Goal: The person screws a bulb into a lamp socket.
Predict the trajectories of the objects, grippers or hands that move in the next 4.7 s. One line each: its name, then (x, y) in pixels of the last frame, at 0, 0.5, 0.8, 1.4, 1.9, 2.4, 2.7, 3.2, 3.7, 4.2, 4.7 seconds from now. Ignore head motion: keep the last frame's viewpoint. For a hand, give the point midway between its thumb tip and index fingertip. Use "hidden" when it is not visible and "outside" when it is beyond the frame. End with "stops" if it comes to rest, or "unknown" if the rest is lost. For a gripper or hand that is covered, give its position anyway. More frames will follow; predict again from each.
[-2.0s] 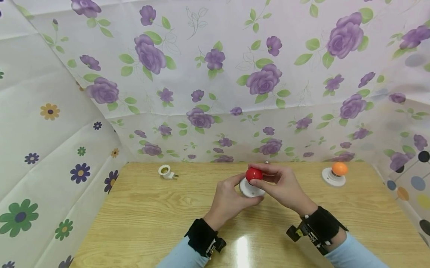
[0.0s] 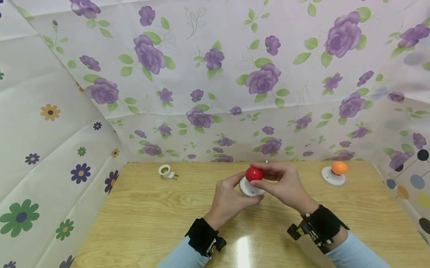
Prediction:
red light bulb: (254, 174) (254, 173) (254, 171) (248, 167) (247, 167) (250, 168) (253, 172) (262, 166) (289, 154) (300, 159) (299, 162)
round white lamp base: (251, 188) (250, 187) (250, 186) (249, 178) (250, 179) (252, 181) (253, 183) (260, 177) (285, 162) (297, 168) (301, 173)
left hand: (253, 183) (253, 182) (253, 181) (249, 176) (249, 177) (250, 179) (251, 180) (245, 175) (230, 170) (228, 174) (229, 178)
right hand: (251, 174) (250, 173) (251, 172) (255, 172) (253, 177) (251, 180) (250, 181) (258, 176) (280, 162) (293, 168) (296, 172)

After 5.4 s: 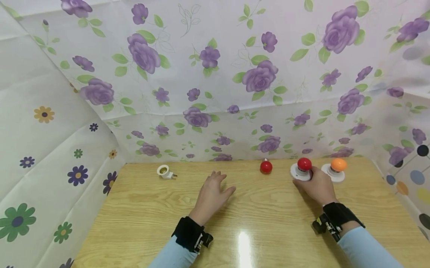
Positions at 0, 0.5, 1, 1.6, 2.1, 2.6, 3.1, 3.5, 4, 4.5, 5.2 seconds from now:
white plug-in lamp socket: (165, 172) (165, 172) (165, 172) (165, 171) (165, 170) (164, 170) (163, 170) (164, 170) (182, 167) (207, 170) (224, 176)
right hand: (296, 173) (298, 171) (296, 159) (273, 166) (269, 172) stops

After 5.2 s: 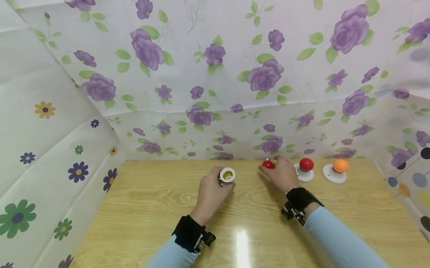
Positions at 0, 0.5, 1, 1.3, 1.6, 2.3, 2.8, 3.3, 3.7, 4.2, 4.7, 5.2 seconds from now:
white plug-in lamp socket: (227, 176) (233, 180) (232, 178) (234, 178) (236, 179) (238, 180) (238, 182) (238, 185) (238, 183) (237, 182) stops
red light bulb: (268, 164) (269, 164) (269, 165) (268, 165) (263, 163) (252, 168) (247, 174) (246, 177) (246, 173) stops
left hand: (228, 176) (234, 181) (232, 179) (233, 180) (235, 180) (237, 181) (241, 184) (243, 184) (242, 184) (241, 181) stops
right hand: (263, 162) (263, 167) (263, 165) (262, 163) (257, 162) (247, 168) (243, 173) (242, 177) (241, 174) (240, 171) (242, 165) (241, 169)

